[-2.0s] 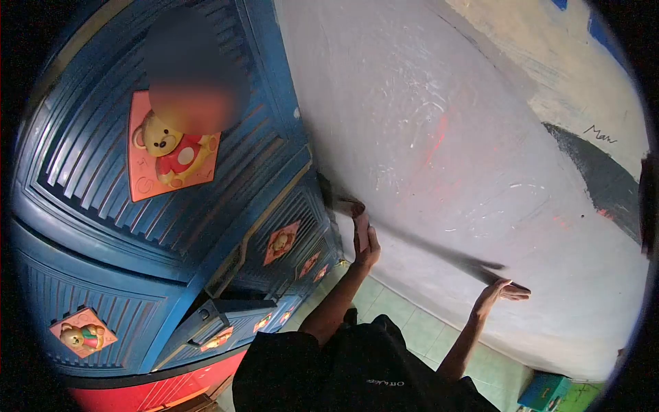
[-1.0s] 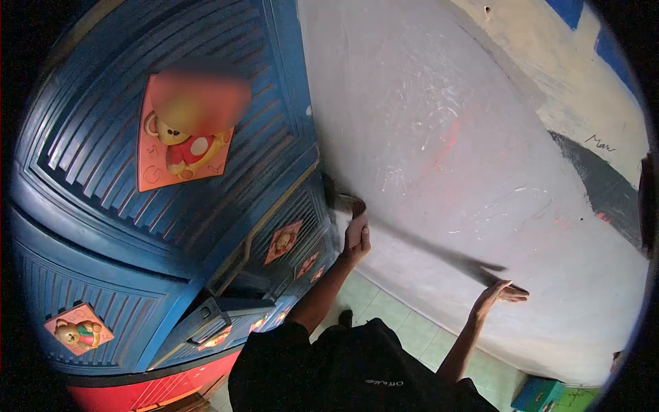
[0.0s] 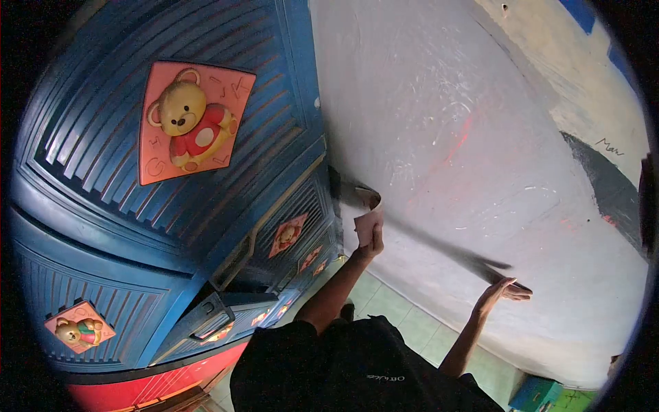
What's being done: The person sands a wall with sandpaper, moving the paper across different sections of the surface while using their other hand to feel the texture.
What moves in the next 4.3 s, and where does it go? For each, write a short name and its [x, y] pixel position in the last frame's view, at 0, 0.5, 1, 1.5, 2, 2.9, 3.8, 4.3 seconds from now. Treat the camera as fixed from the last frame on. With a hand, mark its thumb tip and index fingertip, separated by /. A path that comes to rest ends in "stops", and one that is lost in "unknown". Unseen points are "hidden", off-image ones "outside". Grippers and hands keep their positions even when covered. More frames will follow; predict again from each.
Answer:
reddish-brown sandpaper sheet: [369, 211] [369, 212] [386, 217] [428, 220] [488, 163] [383, 215] [354, 78] [355, 34]
left hand: [379, 220]/[373, 202] [376, 217]/[369, 201] [395, 227]/[391, 204] [432, 246]/[440, 229] [488, 212]/[497, 182] [390, 233]/[392, 212] [379, 108]/[365, 86] [404, 65]/[378, 31]

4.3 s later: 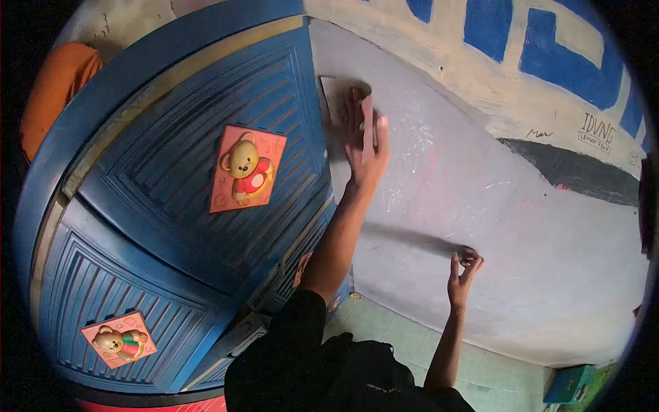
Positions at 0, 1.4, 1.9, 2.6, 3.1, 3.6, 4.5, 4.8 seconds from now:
reddish-brown sandpaper sheet: [350, 104] [429, 193] [445, 247] [456, 247] [459, 252] [458, 230] [429, 248] [429, 253]
left hand: [385, 122]/[365, 99] [443, 216]/[445, 196] [444, 262]/[453, 242] [451, 266]/[465, 251] [462, 268]/[467, 252] [475, 250]/[462, 231] [445, 258]/[437, 243] [443, 262]/[437, 247]
right hand: [454, 255]/[465, 249] [469, 265]/[470, 260] [479, 281]/[481, 277] [495, 285]/[500, 279] [503, 291]/[506, 285] [509, 305]/[511, 299] [507, 287]/[505, 286] [506, 288]/[505, 286]

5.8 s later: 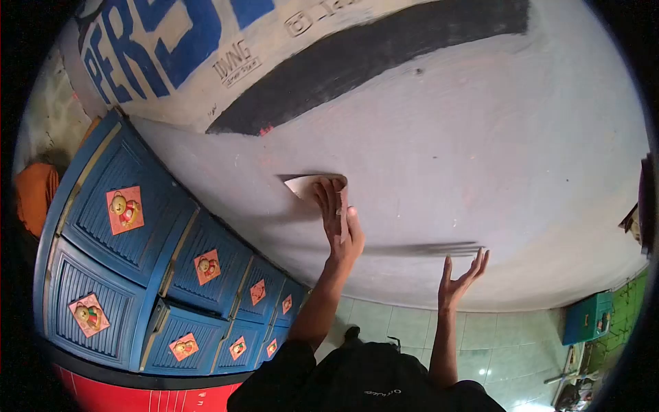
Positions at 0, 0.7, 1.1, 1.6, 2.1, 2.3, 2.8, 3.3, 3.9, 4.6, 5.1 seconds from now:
reddish-brown sandpaper sheet: [320, 190] [376, 114] [401, 100] [426, 87] [452, 107] [455, 71] [408, 95] [280, 106] [267, 165] [347, 293] [387, 307]
left hand: [352, 206]/[339, 181] [429, 136]/[404, 93] [441, 127]/[419, 86] [478, 103]/[465, 56] [494, 126]/[488, 81] [503, 89]/[492, 42] [453, 115]/[446, 73] [321, 111]/[310, 75] [294, 175]/[287, 149] [341, 301]/[351, 294] [307, 253]/[304, 242]

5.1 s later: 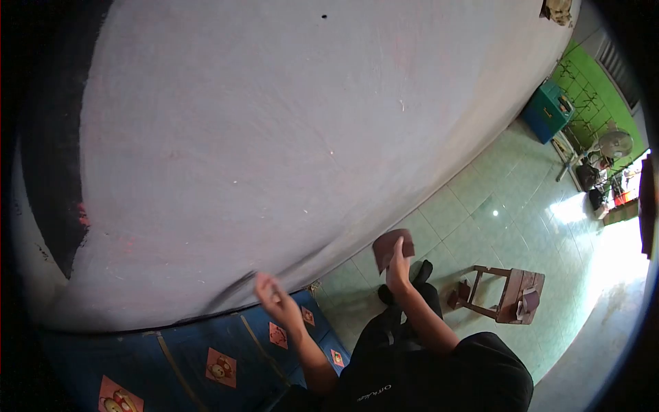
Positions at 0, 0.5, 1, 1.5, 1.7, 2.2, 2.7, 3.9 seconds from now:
reddish-brown sandpaper sheet: [392, 248] [376, 212] [392, 198] [412, 182] [425, 172] [427, 176] [406, 191] [423, 180]
left hand: [275, 279]/[262, 271] [249, 271]/[211, 273] [251, 266]/[212, 272] [248, 268]/[211, 272] [247, 273]/[211, 274] [277, 267]/[270, 248] [353, 208]/[360, 194] [349, 193]/[351, 182]
right hand: [402, 236]/[396, 231] [380, 207]/[373, 200] [395, 191]/[395, 184] [416, 173]/[415, 171] [434, 161]/[427, 155] [430, 167]/[429, 170] [405, 180]/[391, 187] [425, 170]/[416, 171]

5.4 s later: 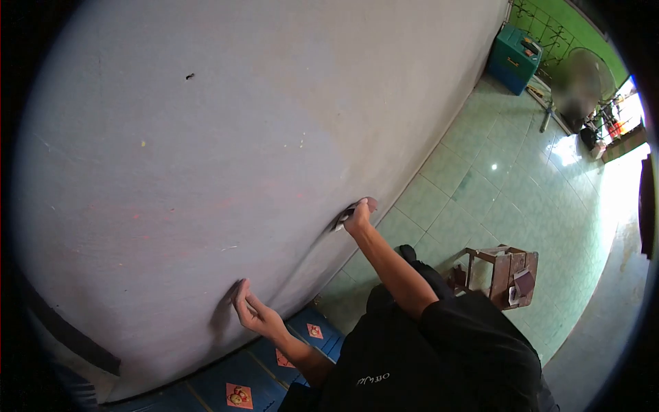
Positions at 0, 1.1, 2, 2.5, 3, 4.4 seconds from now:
reddish-brown sandpaper sheet: [358, 210] [337, 228] [343, 183] [352, 168] [373, 143] [370, 107]
left hand: [245, 292]/[245, 281] [237, 312]/[238, 300] [235, 312]/[233, 300] [249, 304]/[250, 292] [262, 263]/[265, 252] [251, 258]/[243, 238]
right hand: [362, 193]/[348, 191] [333, 218]/[336, 216] [338, 182]/[338, 171] [342, 164]/[348, 151] [357, 147]/[371, 123] [368, 131]/[361, 109]

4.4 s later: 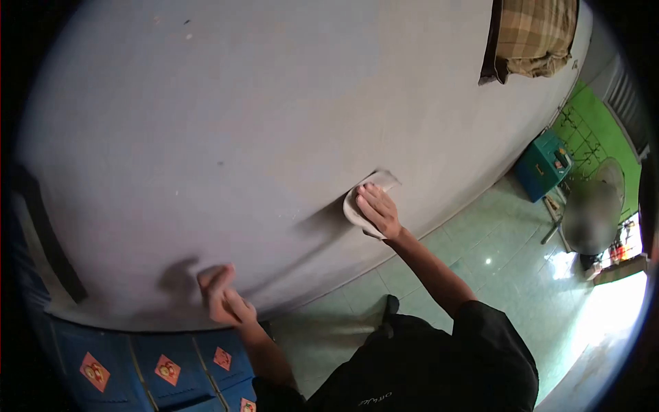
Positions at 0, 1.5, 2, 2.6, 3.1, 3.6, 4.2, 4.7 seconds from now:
reddish-brown sandpaper sheet: [368, 199] [364, 185] [377, 179] [370, 208] [364, 214] [346, 229] [346, 221] [351, 240]
left hand: [227, 284]/[227, 267] [249, 236]/[243, 223] stops
right hand: [358, 217]/[358, 198] [353, 198]/[347, 177] [363, 190]/[363, 170] [360, 222]/[363, 197] [361, 228]/[359, 203] [337, 239]/[337, 215] [337, 234]/[335, 209] [346, 250]/[344, 228]

